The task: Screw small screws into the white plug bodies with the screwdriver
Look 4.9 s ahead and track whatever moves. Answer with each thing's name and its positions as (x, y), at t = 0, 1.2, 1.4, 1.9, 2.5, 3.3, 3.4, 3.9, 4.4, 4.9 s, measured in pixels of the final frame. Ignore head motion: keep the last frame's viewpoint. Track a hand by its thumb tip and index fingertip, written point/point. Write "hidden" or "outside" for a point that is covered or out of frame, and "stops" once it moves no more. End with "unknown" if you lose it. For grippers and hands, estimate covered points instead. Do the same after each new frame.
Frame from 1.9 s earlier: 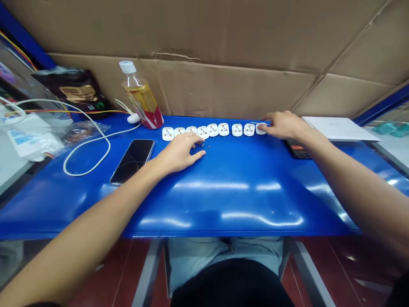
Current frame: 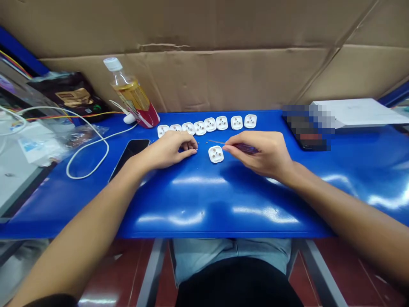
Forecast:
thin screwdriver with dark handle: (230, 145) (218, 154) (221, 152) (224, 152) (227, 151) (232, 147) (232, 149) (237, 150) (234, 154) (234, 155)
left hand: (196, 152)/(196, 151) (200, 155)/(199, 148) (203, 148)/(202, 143) (202, 147)/(200, 147) (202, 150)/(200, 150) (210, 158)/(209, 154) (211, 161)/(213, 149) (213, 168)/(215, 149) (214, 167)/(215, 153) (215, 167)/(216, 154)
right hand: (226, 149)/(223, 151) (217, 161)/(214, 160) (220, 157)/(214, 156) (221, 157)/(217, 158) (225, 153)/(222, 157) (230, 149)/(233, 147) (232, 148)/(234, 147) (237, 150)/(233, 151) (232, 155)/(230, 156) (232, 156)/(230, 157)

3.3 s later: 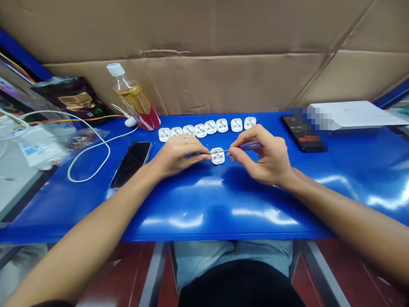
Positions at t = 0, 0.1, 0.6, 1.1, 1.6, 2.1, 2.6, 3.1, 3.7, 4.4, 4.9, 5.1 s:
thin screwdriver with dark handle: (234, 149) (234, 151) (238, 152) (235, 156) (235, 157) (235, 158) (235, 155) (237, 151) (240, 148) stops
left hand: (211, 160)/(211, 157) (213, 163)/(214, 151) (215, 170)/(216, 151) (216, 169)/(216, 155) (216, 169)/(217, 156) (216, 169)/(218, 155) stops
right hand: (232, 151)/(235, 149) (233, 150)/(236, 149) (238, 152)/(234, 153) (234, 157)/(232, 158) (233, 158)/(231, 159) (234, 158)/(232, 159) (234, 156)/(232, 152) (237, 152)/(233, 145) (240, 145)/(239, 139) stops

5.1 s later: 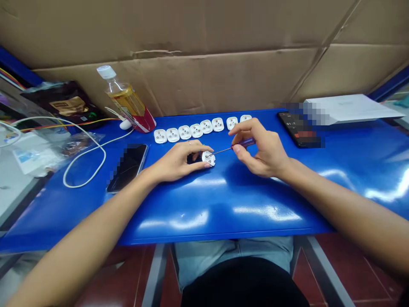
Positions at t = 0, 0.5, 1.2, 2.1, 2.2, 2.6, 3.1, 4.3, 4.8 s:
thin screwdriver with dark handle: (234, 148) (233, 147) (232, 149) (233, 148) (232, 148) (231, 147) (230, 136) (225, 141) (225, 143)
white plug body: (208, 159) (208, 159) (208, 160) (208, 159) (208, 159) (207, 159) (198, 159) stops
left hand: (213, 166)/(216, 154) (212, 166)/(216, 154) (212, 168)/(216, 155) (211, 167)/(215, 154) (211, 166)/(215, 154) (212, 166)/(214, 156) (202, 167)/(205, 155) (200, 147)/(198, 137) (199, 147)/(200, 142)
right hand: (234, 146)/(230, 137) (232, 147)/(229, 138) (231, 146)/(229, 140) (229, 149)/(228, 141) (229, 150)/(227, 142) (227, 147)/(231, 145) (230, 136)/(232, 136) (228, 146)/(225, 141) (229, 147)/(225, 145)

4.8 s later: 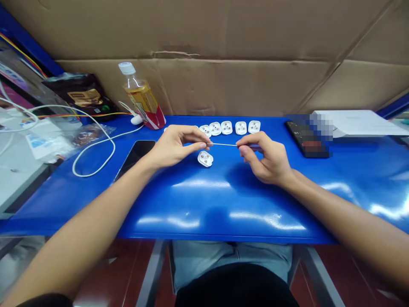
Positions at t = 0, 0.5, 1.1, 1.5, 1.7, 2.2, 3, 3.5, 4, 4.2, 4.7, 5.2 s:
thin screwdriver with dark handle: (237, 146) (237, 148) (237, 150) (235, 153) (234, 153) (234, 154) (235, 154) (237, 155) (236, 157) stops
left hand: (211, 147)/(211, 143) (211, 152)/(211, 143) (212, 156)/(216, 152) (211, 166)/(213, 149) (208, 170)/(210, 155) (207, 168)/(210, 156) (210, 168)/(215, 156) (210, 168)/(218, 157) (208, 171)/(218, 160) (207, 172)/(218, 161) (210, 173)/(219, 161) (212, 173)/(219, 161)
right hand: (241, 149)/(237, 147) (241, 151)/(237, 149) (237, 154)/(236, 153) (235, 156)/(234, 155) (235, 157)/(234, 155) (233, 158)/(233, 155) (236, 156)/(236, 149) (237, 156)/(237, 152) (237, 159)/(236, 155) (236, 160)/(236, 158) (239, 160)/(238, 163) (237, 158)/(236, 153)

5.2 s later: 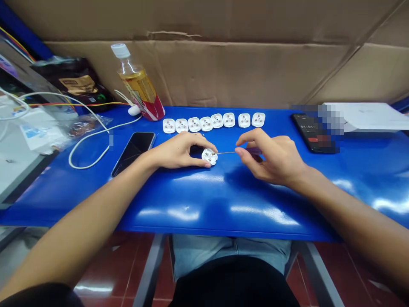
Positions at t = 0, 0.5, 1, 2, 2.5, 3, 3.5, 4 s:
right hand: (240, 151)/(238, 146) (242, 146)/(241, 137) (242, 148)/(240, 140) (241, 148)/(240, 138) (239, 147)/(242, 139) (242, 146)/(242, 136) stops

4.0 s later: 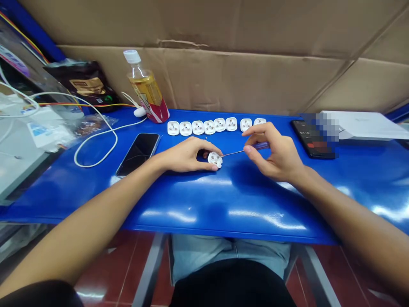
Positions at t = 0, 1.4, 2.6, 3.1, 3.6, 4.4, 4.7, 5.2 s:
thin screwdriver with dark handle: (245, 150) (244, 150) (231, 135) (226, 139) (231, 137) (233, 137) (233, 138) (234, 142)
left hand: (220, 170)/(225, 159) (219, 171)/(224, 160) (209, 150)/(212, 140) (203, 132)/(202, 133) (210, 138)/(208, 131) (208, 135)/(205, 135) (206, 136)/(206, 136) (207, 140)/(207, 142)
right hand: (244, 149)/(243, 139) (243, 149)/(245, 141) (234, 139)/(231, 138) (230, 142)/(226, 141) (235, 142)/(231, 139) (238, 141)/(234, 139) (238, 142)/(234, 141) (238, 143)/(237, 143)

